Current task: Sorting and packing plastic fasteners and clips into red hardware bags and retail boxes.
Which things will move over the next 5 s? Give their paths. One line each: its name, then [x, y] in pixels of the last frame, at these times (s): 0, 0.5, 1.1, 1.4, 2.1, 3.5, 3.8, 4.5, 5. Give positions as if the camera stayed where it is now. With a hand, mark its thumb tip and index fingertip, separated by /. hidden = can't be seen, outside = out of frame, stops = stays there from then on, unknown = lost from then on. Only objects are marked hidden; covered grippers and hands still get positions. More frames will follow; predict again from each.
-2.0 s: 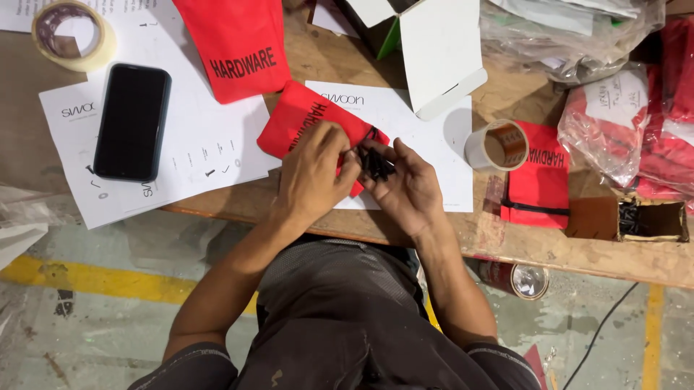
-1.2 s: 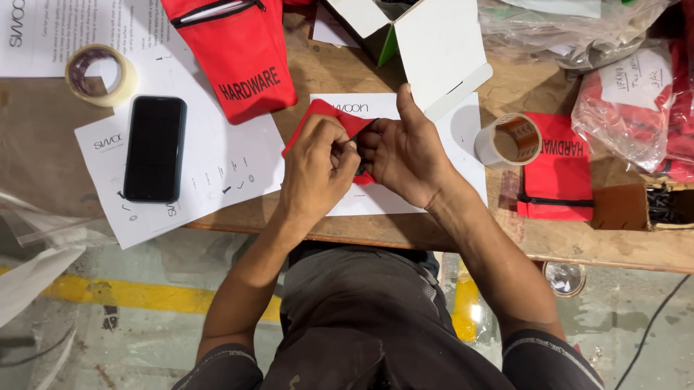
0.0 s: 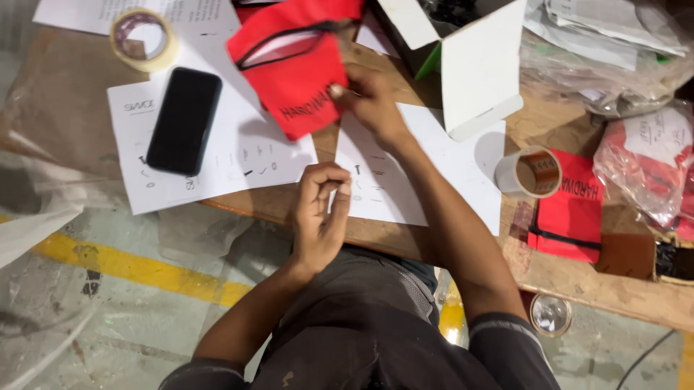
red HARDWARE zip bag: [291, 71] [301, 61] stops
left hand: [349, 189]/[346, 180] [354, 192]/[355, 185] [361, 192]/[362, 186] [356, 194]/[360, 186] [366, 196]/[369, 184] [371, 196]/[374, 189] [373, 192]/[375, 183] stops
right hand: [331, 89]/[327, 85] [346, 105]/[356, 78] [478, 88]/[481, 64] [466, 4]/outside [464, 21]/outside [473, 11]/outside outside [487, 39]/[473, 6] [468, 48]/[466, 25]

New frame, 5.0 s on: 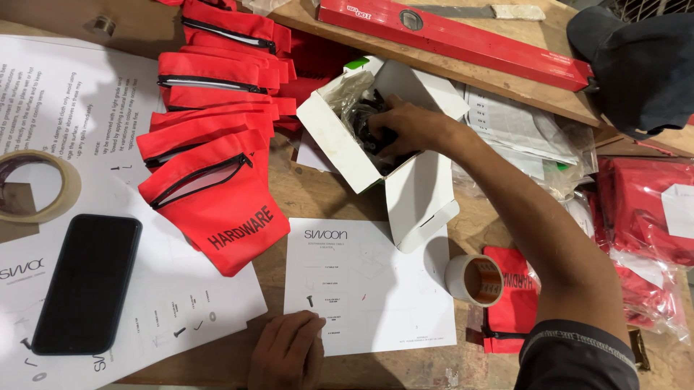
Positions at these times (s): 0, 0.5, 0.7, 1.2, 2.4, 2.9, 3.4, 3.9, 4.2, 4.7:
bunch of black screws: hidden hidden hidden hidden hidden hidden [344, 267] [333, 286] stops
left hand: [316, 330]/[318, 320] [318, 330]/[319, 320] [319, 331]/[321, 321] [320, 332]/[323, 322] [323, 336]/[325, 327] [319, 340]/[322, 328] [310, 354]/[314, 341] [310, 363]/[313, 352] [314, 365]/[315, 354] [341, 360]/[344, 333]
right hand: [385, 158]/[379, 136] [377, 159]/[367, 127] [373, 158]/[356, 121] [368, 154]/[357, 128] [378, 148]/[379, 139] [396, 133]/[393, 127] [353, 266]/[351, 257] [344, 273]/[336, 266] [369, 282]/[357, 272] [385, 305]/[381, 287]

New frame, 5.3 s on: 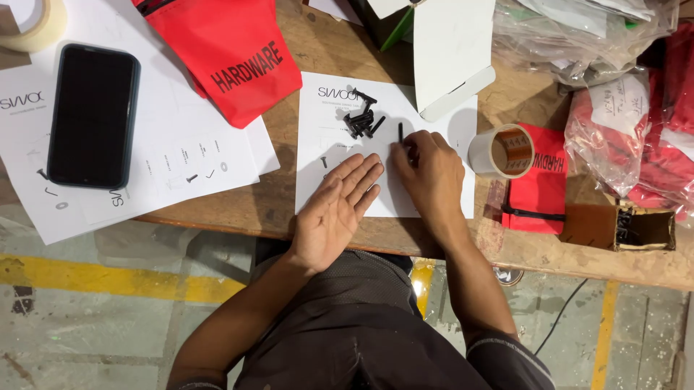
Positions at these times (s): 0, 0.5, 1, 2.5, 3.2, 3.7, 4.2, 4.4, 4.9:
black screw: [412, 155] [344, 200] [343, 200] stops
black screw: [400, 133] [375, 159] [352, 183] [344, 187] hidden hidden hidden hidden hidden
left hand: [335, 183]/[363, 156] [316, 173]/[360, 156] [308, 172]/[356, 155] [300, 177]/[349, 157] stops
right hand: [396, 149]/[409, 148] [394, 136]/[384, 115] [380, 159]/[380, 142] [368, 138]/[357, 121] [359, 162]/[351, 144] [368, 132]/[372, 119] [372, 174]/[374, 162] [381, 147]/[383, 139] [371, 126]/[369, 110]

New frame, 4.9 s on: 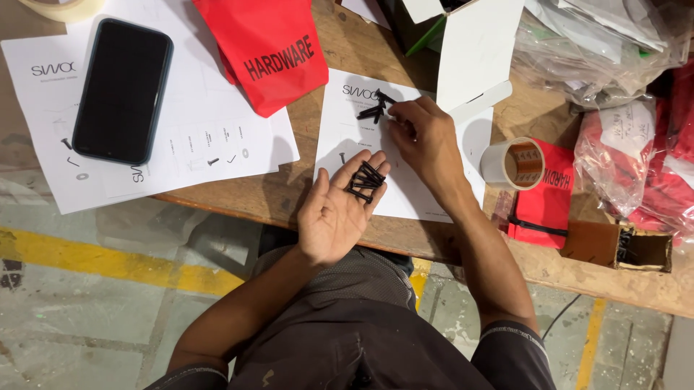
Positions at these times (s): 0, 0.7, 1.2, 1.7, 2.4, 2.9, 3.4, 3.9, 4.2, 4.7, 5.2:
black screw: hidden [379, 140] [372, 166] hidden hidden hidden hidden hidden hidden hidden hidden
black screw: hidden hidden [369, 111] [369, 111] [369, 111] [369, 111] [369, 111] [381, 137] [377, 155] [377, 158] hidden
black screw: hidden hidden [389, 98] [389, 98] [389, 98] [389, 98] [389, 98] [389, 98] [389, 98] [389, 98] [366, 157]
right hand: [390, 126]/[390, 111] [391, 141]/[384, 129] [388, 169]/[387, 156] [378, 185]/[378, 158] [381, 174]/[380, 162] [385, 165]/[387, 163] [400, 116]/[400, 100] [395, 151]/[397, 140] [390, 171]/[389, 158] [408, 110]/[409, 98] [387, 172]/[387, 165]

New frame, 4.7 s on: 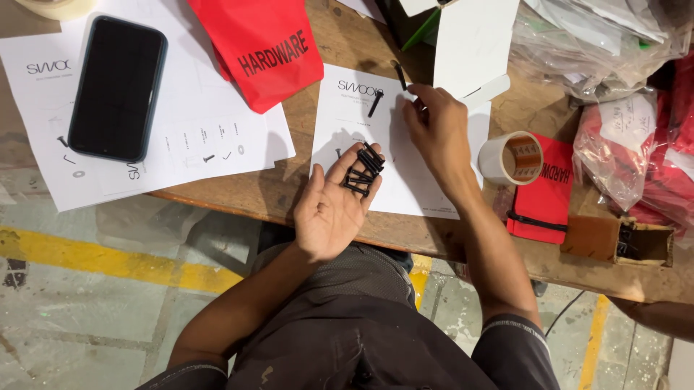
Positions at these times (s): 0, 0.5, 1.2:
black screw: [400, 76] [369, 150] hidden
right hand: [406, 105]/[407, 92] [384, 167]/[384, 160] [361, 194]/[363, 162]

